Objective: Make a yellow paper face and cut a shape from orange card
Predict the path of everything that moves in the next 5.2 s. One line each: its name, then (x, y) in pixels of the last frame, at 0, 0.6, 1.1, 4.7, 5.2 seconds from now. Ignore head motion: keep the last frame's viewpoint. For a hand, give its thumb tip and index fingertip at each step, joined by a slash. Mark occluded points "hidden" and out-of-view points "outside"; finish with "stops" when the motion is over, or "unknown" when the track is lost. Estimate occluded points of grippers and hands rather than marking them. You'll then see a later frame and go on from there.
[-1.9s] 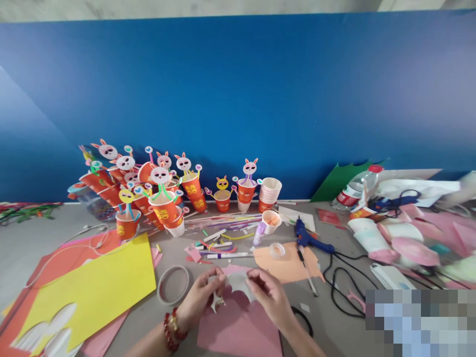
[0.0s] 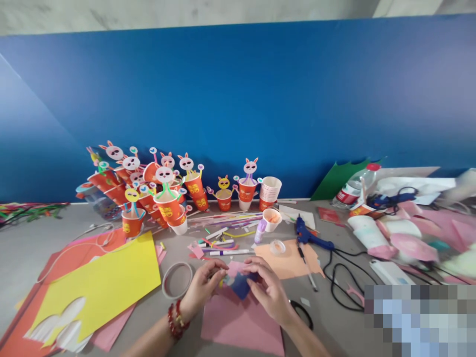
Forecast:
small blue paper scrap: (240, 285) (236, 292) (241, 282) (214, 231) (214, 231)
large yellow paper sheet: (102, 286) (102, 286) (102, 286) hidden outside
left hand: (226, 268)/(227, 271) (219, 259)/(217, 271) (222, 262)/(221, 261) unknown
right hand: (251, 279)/(243, 272) (244, 285)/(239, 280) (249, 278)/(245, 272) (240, 301)/(238, 309) outside/(223, 298)

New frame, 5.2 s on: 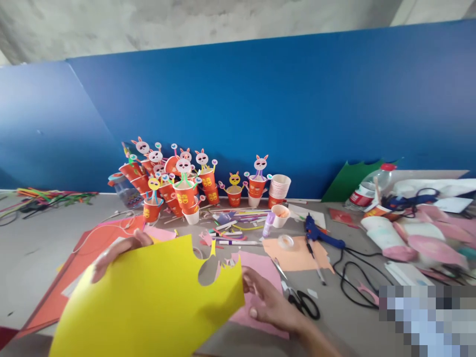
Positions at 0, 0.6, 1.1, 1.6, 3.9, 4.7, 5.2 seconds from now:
large yellow paper sheet: (149, 300) (222, 297) (207, 299) hidden (227, 288) stops
black-handled scissors: (295, 294) (295, 294) (295, 294) (292, 291) (297, 284) stops
large tape roll: (197, 255) (197, 255) hidden hidden (173, 233) (191, 235) (187, 239)
right hand: (251, 315)/(232, 272) (274, 283)/(269, 267) (283, 287)/(278, 281) (292, 303)/(289, 284) (264, 317)/(255, 297) stops

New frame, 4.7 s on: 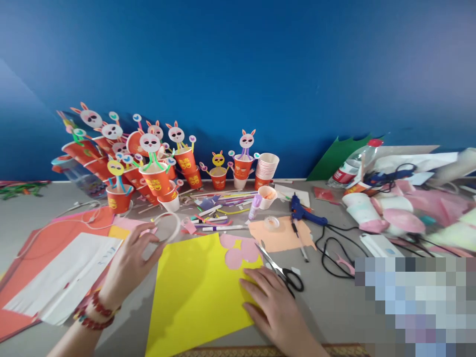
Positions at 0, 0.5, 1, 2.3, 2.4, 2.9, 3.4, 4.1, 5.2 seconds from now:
white paper cup with orange scraps: (266, 196) (266, 196) (266, 196) (280, 227) (275, 242) (241, 268) (243, 263) (246, 258) (260, 267)
left hand: (162, 244)/(160, 242) (187, 270)/(193, 242) (230, 315)/(246, 273) (225, 311)/(239, 271) (225, 306)/(240, 270) (241, 282)/(242, 245) (243, 287)/(243, 241) (250, 274)/(245, 235) (258, 284)/(259, 245)
right hand: (248, 299)/(239, 283) (248, 301)/(240, 283) (246, 303)/(240, 283) (287, 227)/(290, 209) (281, 246)/(283, 223) (242, 288)/(247, 246) (255, 286)/(258, 248) (257, 286)/(263, 249) (261, 299)/(277, 237)

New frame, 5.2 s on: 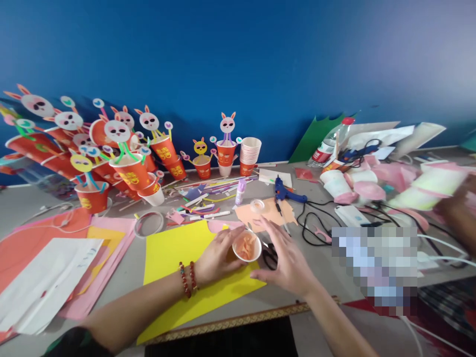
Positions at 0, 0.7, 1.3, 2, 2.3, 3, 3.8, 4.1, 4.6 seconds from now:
black and white pen: (282, 215) (282, 215) (282, 215) (282, 215) (282, 215) (282, 215) (282, 215) (282, 213) (315, 247)
left hand: (246, 263)/(245, 227) (224, 243)/(227, 219) (222, 243)/(225, 216) (223, 242)/(232, 221) (225, 240)/(233, 222) (245, 262)/(252, 251) (238, 257)/(254, 250) (238, 258)/(254, 243) (242, 259)/(254, 250)
right hand: (248, 275)/(260, 217) (245, 252)/(239, 223) (251, 255)/(239, 226) (249, 255)/(238, 223) (246, 255)/(237, 223) (249, 260)/(244, 219) (289, 220)/(288, 205) (284, 219)/(284, 204) (307, 247)/(301, 239)

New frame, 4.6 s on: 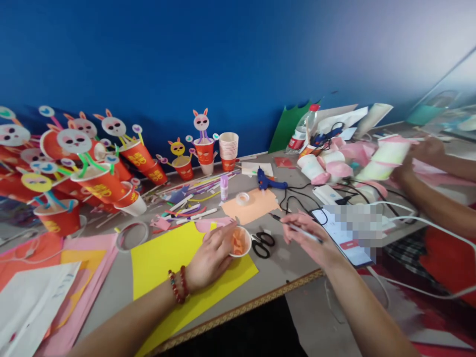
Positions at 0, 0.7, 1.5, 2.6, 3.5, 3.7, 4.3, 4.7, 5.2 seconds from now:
black and white pen: (296, 229) (255, 277) (261, 275) (269, 272) (287, 264) (271, 232) (235, 207) (232, 207) (263, 222)
right hand: (289, 230)/(283, 224) (244, 272)/(239, 275) (249, 270)/(245, 274) (256, 264)/(254, 269) (265, 255)/(264, 259) (259, 234)/(260, 233) (228, 218)/(234, 221) (228, 218)/(233, 221) (251, 229)/(255, 236)

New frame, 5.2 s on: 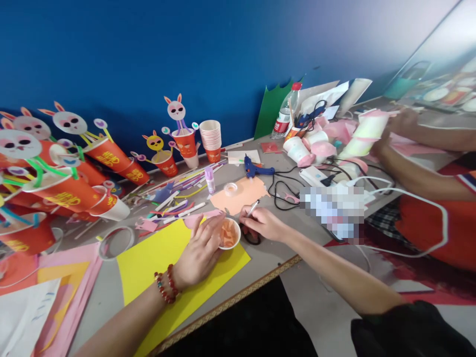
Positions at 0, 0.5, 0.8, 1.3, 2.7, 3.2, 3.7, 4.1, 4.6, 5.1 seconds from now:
white paper cup with orange scraps: (228, 234) (228, 233) (229, 234) (228, 233) (228, 234) (228, 234) (228, 234) (228, 235) (228, 233) (194, 205)
black and white pen: (251, 210) (256, 272) (230, 283) (228, 281) hidden hidden hidden (200, 202) (227, 197) (248, 195)
left hand: (218, 244)/(229, 236) (218, 247)/(226, 242) (218, 247)/(223, 247) (219, 247)/(221, 249) (216, 245)/(224, 244) (217, 246)/(224, 244) (217, 246)/(224, 244) (217, 244)/(226, 241) (216, 244)/(221, 247) (183, 219)/(190, 219)
right hand: (240, 219)/(244, 225) (243, 267)/(236, 269) (225, 265)/(219, 269) (226, 264)/(224, 273) (184, 213)/(181, 212) unknown

